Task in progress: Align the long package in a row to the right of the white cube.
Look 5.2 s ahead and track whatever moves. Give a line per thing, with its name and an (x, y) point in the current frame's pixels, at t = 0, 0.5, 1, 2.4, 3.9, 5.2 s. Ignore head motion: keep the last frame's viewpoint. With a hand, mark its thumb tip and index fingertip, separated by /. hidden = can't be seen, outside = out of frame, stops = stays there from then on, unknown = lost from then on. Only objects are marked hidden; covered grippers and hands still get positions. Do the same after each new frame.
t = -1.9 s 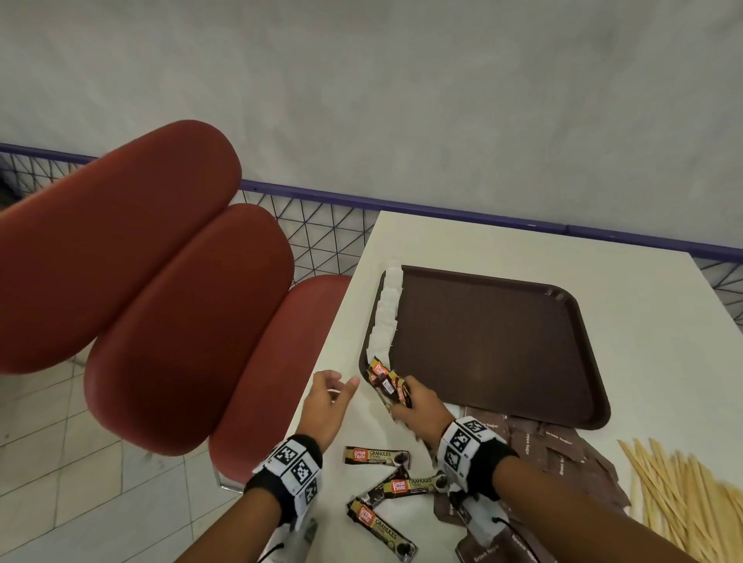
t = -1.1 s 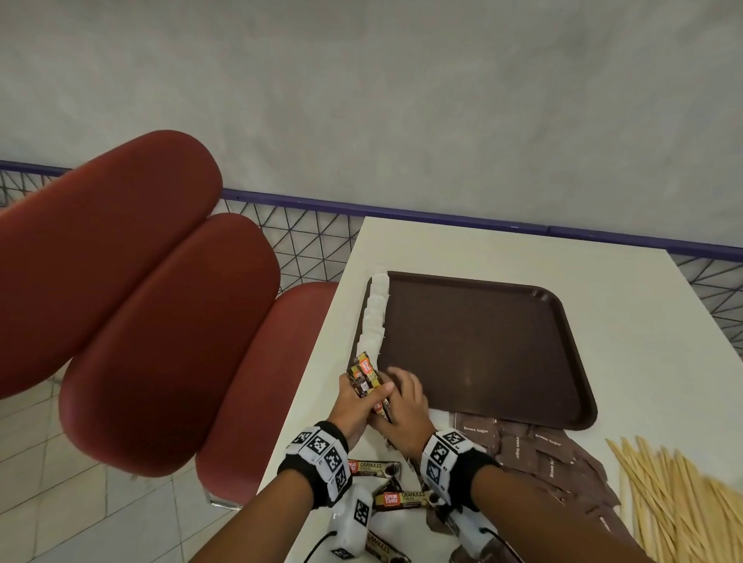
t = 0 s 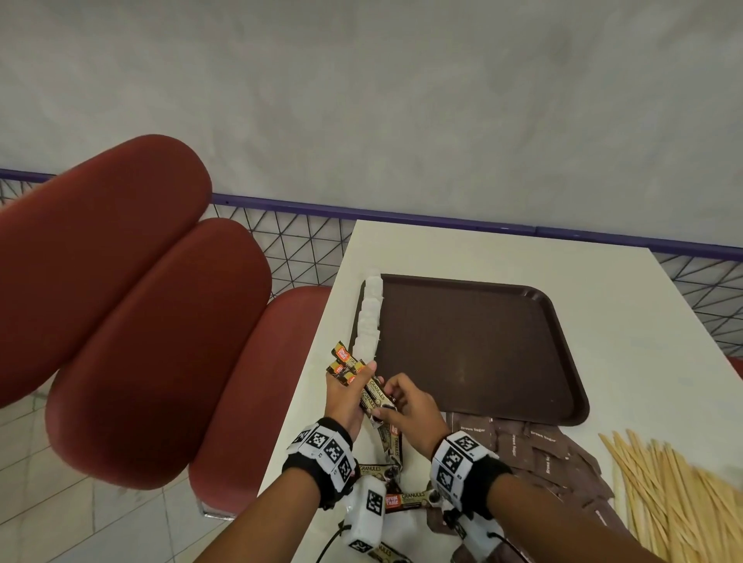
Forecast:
bunch of coffee stick sachets: (361, 381) (359, 378) (369, 386) (346, 369) (335, 363) (341, 357)
coffee stick sachet: (395, 443) (401, 445) (393, 388) (422, 325) (401, 284) (402, 285)
left hand: (373, 365)/(357, 357) (365, 360)/(352, 354) (374, 365)/(375, 359) (357, 355)/(349, 349) (346, 350)/(340, 344) (349, 342)/(342, 337)
right hand: (371, 411)/(385, 396) (389, 429)/(385, 415) (378, 371)/(381, 358) (439, 325)/(438, 319) (411, 301)/(412, 295) (390, 343)/(393, 341)

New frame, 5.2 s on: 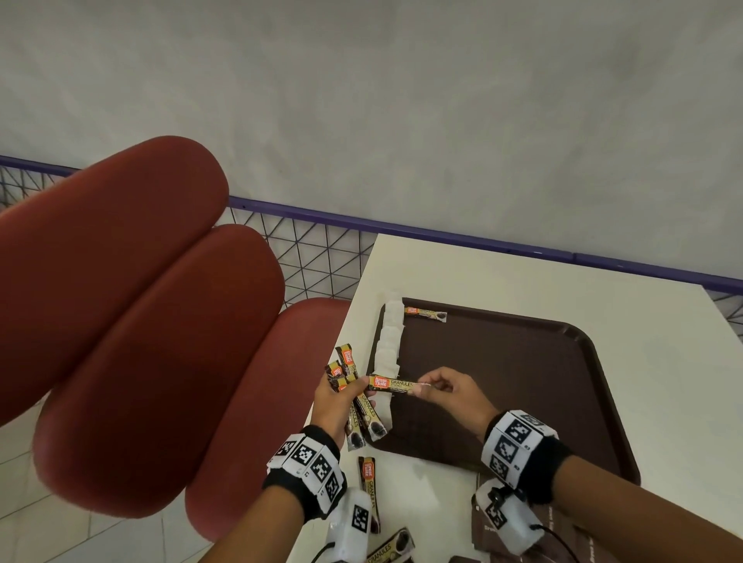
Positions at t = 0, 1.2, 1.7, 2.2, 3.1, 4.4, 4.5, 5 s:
bunch of coffee stick sachets: (356, 398) (329, 396) (342, 395) (366, 390) (340, 401) (334, 398) (335, 395) (356, 390)
coffee stick sachet: (396, 384) (424, 322) stops
left hand: (366, 381)/(358, 374) (340, 377)/(332, 373) (356, 378)/(349, 373) (381, 372)/(372, 367) (352, 371)/(340, 371) (343, 371)/(340, 370) (344, 369)/(340, 367) (365, 367)/(358, 365)
right hand: (413, 388)/(416, 385) (444, 318)/(453, 317) (436, 324)/(441, 320) (384, 386)/(393, 382) (459, 333)/(455, 334) (444, 329)/(445, 329) (439, 332)/(438, 330) (371, 408)/(379, 403)

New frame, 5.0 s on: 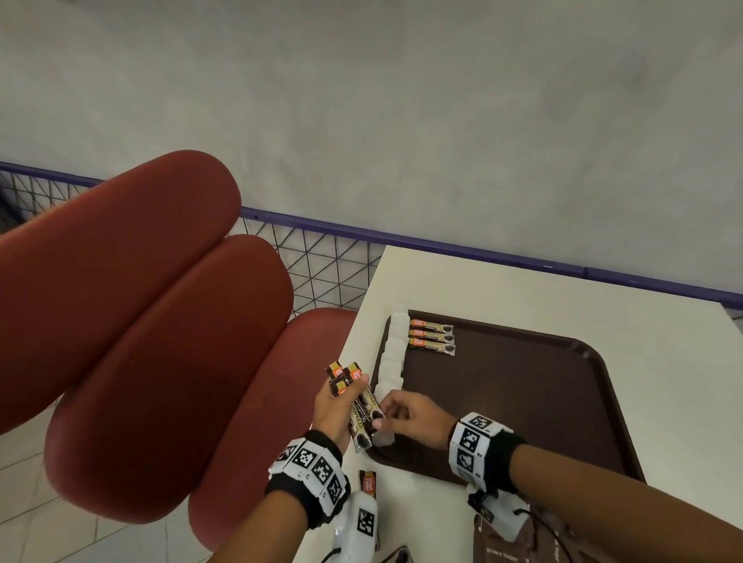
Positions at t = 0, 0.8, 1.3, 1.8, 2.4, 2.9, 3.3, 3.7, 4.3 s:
bunch of coffee stick sachets: (358, 403) (345, 419) (332, 417) (332, 424) (335, 425) (335, 419) (341, 403) stops
coffee stick sachet: (367, 396) (435, 355) (430, 355) (428, 351) (420, 349) (427, 351) stops
coffee stick sachet: hidden hidden hidden hidden hidden hidden (351, 415) (385, 376) (434, 366)
left hand: (368, 379)/(361, 377) (353, 376)/(345, 387) (334, 380)/(323, 383) (334, 382)/(325, 387) (336, 376)/(330, 387) (334, 370)/(328, 383) (344, 359)/(334, 373) (331, 367)/(328, 378) (336, 387)/(338, 383)
right hand: (373, 421)/(380, 416) (454, 366)/(459, 370) (444, 362)/(455, 366) (446, 360)/(457, 364) (433, 366)/(427, 342) (412, 367)/(412, 360) (351, 430)/(365, 432) (397, 393)/(404, 390) (453, 368)/(451, 370)

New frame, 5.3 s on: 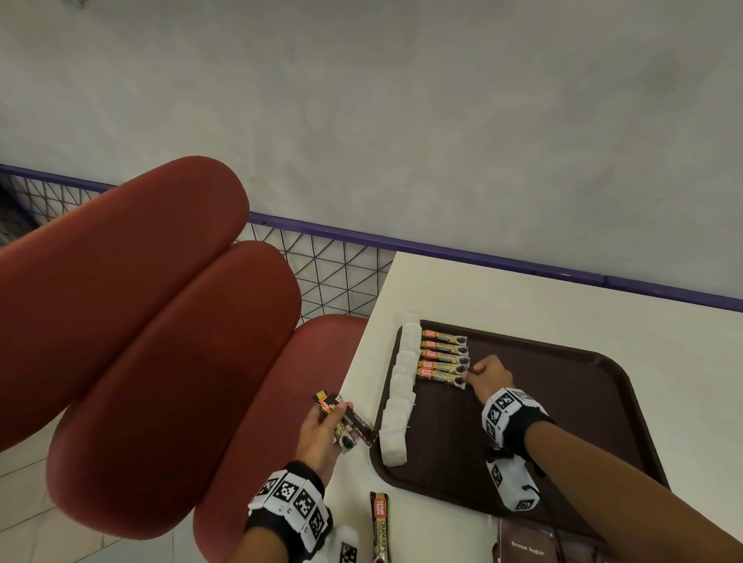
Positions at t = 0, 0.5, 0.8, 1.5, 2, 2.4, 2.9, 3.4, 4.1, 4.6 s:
bunch of coffee stick sachets: (346, 420) (369, 416) (371, 412) (368, 420) (349, 423) (336, 431) (334, 431) (369, 414) (449, 407) (436, 405)
coffee stick sachet: hidden (381, 414) (383, 412) (408, 412) (447, 389) (439, 387) (434, 390) (441, 399) stops
left hand: (344, 403)/(345, 398) (373, 400)/(373, 395) (373, 397)/(375, 391) (377, 404)/(380, 401) (353, 401)/(355, 406) (336, 407)/(345, 406) (338, 404)/(344, 400) (362, 396)/(363, 393) (366, 411)/(360, 405) (347, 430)/(346, 424)
right hand: (467, 374)/(477, 371) (398, 416)/(396, 431) (398, 421)/(387, 421) (423, 425)/(419, 404) (461, 400)/(461, 383) (454, 396)/(457, 376) (442, 391)/(442, 363) (396, 412)/(402, 393) (456, 411)/(460, 398) (448, 406)/(450, 391)

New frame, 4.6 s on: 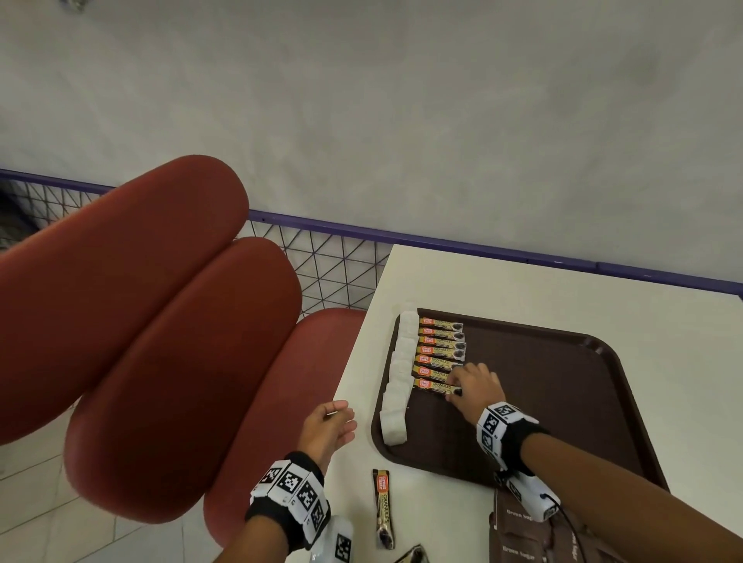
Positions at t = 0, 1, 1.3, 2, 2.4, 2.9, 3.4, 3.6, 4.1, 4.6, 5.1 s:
coffee stick sachet: hidden hidden hidden (432, 546) (440, 534) (451, 423) (431, 404) stops
small bunch of coffee stick sachets: hidden outside outside (394, 532) (403, 517) (380, 495) (347, 458) (346, 459) (349, 446) (364, 434) (384, 443)
left hand: (349, 411)/(349, 406) (384, 503)/(364, 479) (374, 526)/(374, 500) outside/(381, 497) (390, 532)/(385, 497) (374, 509)/(368, 480) (345, 477)/(334, 469) (345, 476)/(335, 471) (349, 466)/(341, 459) (366, 453)/(362, 446) (399, 454)/(395, 444)
right hand: (446, 388)/(447, 374) outside/(403, 556) outside/(392, 548) outside/(436, 520) (448, 559)/(452, 516) (458, 447)/(465, 430) (445, 411)/(443, 391) (439, 412)/(440, 387) (436, 434)/(435, 399) (406, 450)/(405, 415) (411, 451)/(419, 454)

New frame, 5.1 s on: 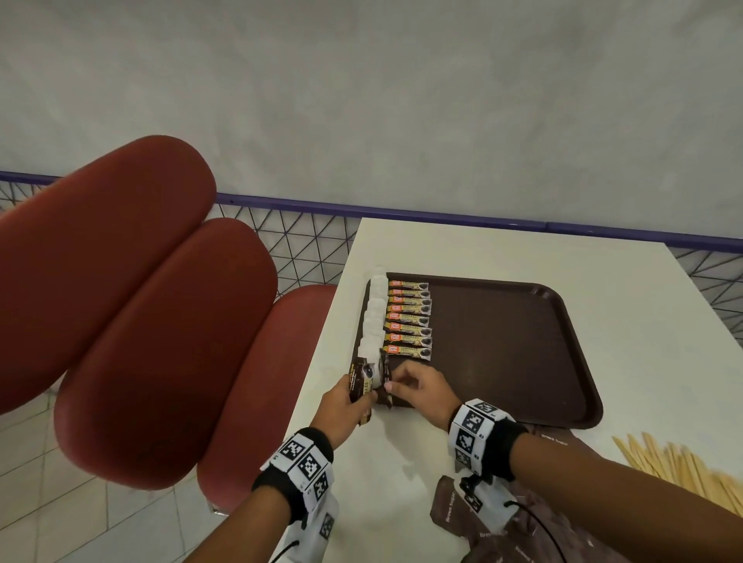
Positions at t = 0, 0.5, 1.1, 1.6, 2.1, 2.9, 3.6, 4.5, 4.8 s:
coffee stick sachet: (385, 376) (390, 387) (380, 388) (424, 355) (409, 359) (403, 361) hidden (405, 363) (405, 363)
coffee stick sachet: hidden hidden hidden hidden hidden (333, 389) (370, 391) (415, 381) (419, 376)
small bunch of coffee stick sachets: (360, 383) (349, 366) (353, 364) (327, 374) (319, 379) (322, 385) (356, 385) (332, 382) (326, 385)
left hand: (374, 390)/(370, 383) (369, 368)/(365, 361) (371, 372)/(366, 365) (345, 379)/(337, 378) (337, 384)/(329, 383) (339, 384)/(333, 386) (376, 388)/(369, 379) (341, 379)/(342, 393) (336, 383)/(337, 396)
right hand: (384, 386)/(390, 386) (392, 398)/(396, 383) (384, 390)/(377, 376) (433, 345)/(437, 341) (427, 352)/(433, 356) (424, 359)/(435, 361) (380, 374)/(378, 369) (441, 374)/(438, 375) (443, 373)/(448, 378)

